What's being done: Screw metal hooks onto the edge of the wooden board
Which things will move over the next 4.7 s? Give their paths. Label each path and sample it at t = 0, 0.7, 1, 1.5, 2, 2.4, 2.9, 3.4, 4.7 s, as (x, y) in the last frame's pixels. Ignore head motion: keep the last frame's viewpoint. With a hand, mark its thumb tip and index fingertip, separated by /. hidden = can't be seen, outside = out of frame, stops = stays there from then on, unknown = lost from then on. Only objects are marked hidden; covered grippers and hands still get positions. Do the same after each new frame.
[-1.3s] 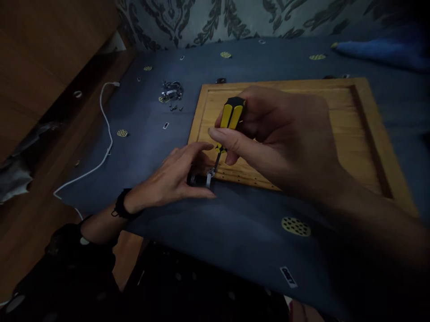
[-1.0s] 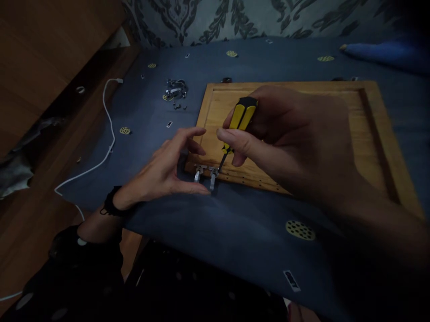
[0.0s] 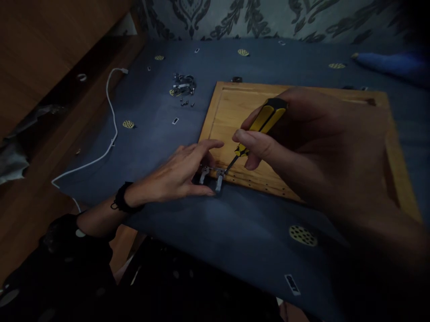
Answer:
yellow and black screwdriver: (259, 126) (261, 125) (261, 125) (261, 125) (259, 127) (277, 116) (269, 122) (261, 133) (263, 129)
left hand: (221, 197)/(227, 147) (202, 187)/(207, 136) (211, 198)/(222, 144) (226, 203)/(232, 149) (225, 199)/(230, 149) (224, 199)/(228, 147) (225, 198)/(228, 148) stops
right hand: (225, 140)/(244, 138) (228, 134)/(246, 139) (226, 136)/(247, 139) (230, 134)/(252, 139) (229, 137)/(252, 143) (242, 119)/(268, 131) (233, 133)/(256, 137) (221, 148)/(253, 142) (231, 144)/(247, 144)

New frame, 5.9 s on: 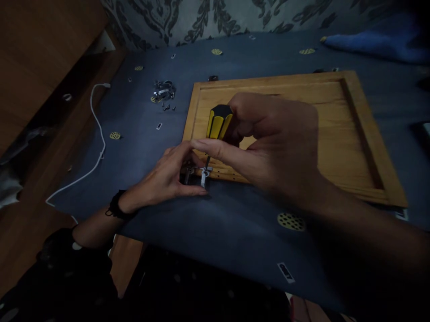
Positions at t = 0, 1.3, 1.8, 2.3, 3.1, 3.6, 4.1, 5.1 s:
yellow and black screwdriver: (217, 130) (214, 129) (216, 127) (215, 127) (220, 126) (219, 129) (266, 80) (221, 119)
right hand: (188, 136)/(231, 144) (188, 147)/(201, 137) (191, 143)/(205, 142) (187, 143)/(203, 137) (187, 140)/(217, 137) (186, 142)/(223, 143) (227, 94)/(252, 105) (189, 135)/(231, 133)

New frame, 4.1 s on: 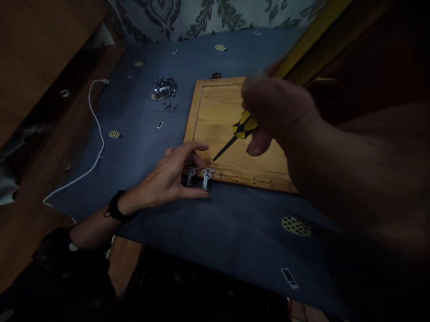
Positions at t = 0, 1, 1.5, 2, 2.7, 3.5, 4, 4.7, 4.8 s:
yellow and black screwdriver: (286, 76) (229, 119) (224, 128) (222, 129) (263, 87) (228, 120) (223, 127) (226, 132) (227, 132)
right hand: (239, 92)/(266, 105) (193, 137)/(239, 135) (192, 145)/(227, 140) (191, 143)/(217, 141) unknown

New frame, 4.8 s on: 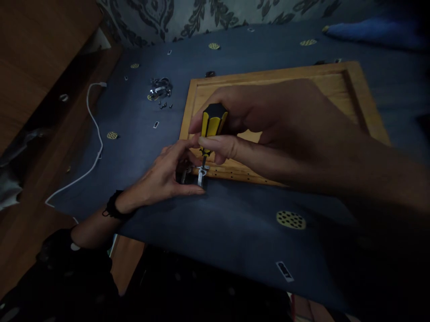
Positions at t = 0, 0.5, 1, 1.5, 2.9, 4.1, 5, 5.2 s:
yellow and black screwdriver: (211, 128) (233, 91) (215, 117) (208, 129) (200, 136) (206, 129) (207, 134) (206, 133)
left hand: (208, 193)/(205, 143) (205, 194)/(202, 147) (206, 194)/(202, 146) (206, 194)/(200, 155) (207, 192)/(198, 154) (207, 191)/(201, 154) (205, 191)/(199, 151) (206, 191)/(200, 149)

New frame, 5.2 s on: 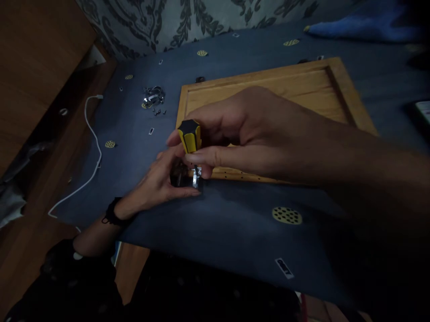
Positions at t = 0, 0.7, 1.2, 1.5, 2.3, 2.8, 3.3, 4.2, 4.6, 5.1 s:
yellow and black screwdriver: (192, 137) (189, 136) (192, 129) (201, 112) (189, 135) (186, 142) (193, 127) (191, 132) (189, 136) (182, 139)
left hand: (201, 193)/(194, 152) (202, 193)/(193, 159) (201, 193)/(192, 163) (203, 196)/(195, 152) (201, 193)/(193, 156) (202, 193)/(191, 158) (202, 195)/(195, 154) (201, 195)/(194, 157) (201, 193)/(194, 155) (200, 193)/(189, 162)

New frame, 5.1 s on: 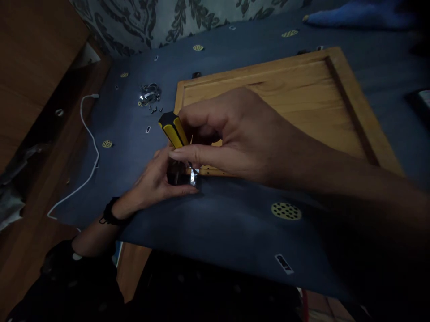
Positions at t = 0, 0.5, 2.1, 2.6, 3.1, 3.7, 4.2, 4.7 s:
yellow and black screwdriver: (176, 136) (177, 140) (277, 136) (257, 162) (243, 182) (240, 185) (230, 178) (225, 180)
left hand: (198, 191)/(187, 159) (200, 190)/(192, 148) (201, 194)/(194, 150) stops
right hand: (167, 151)/(193, 156) (162, 156)/(186, 154) (232, 141)/(241, 152) unknown

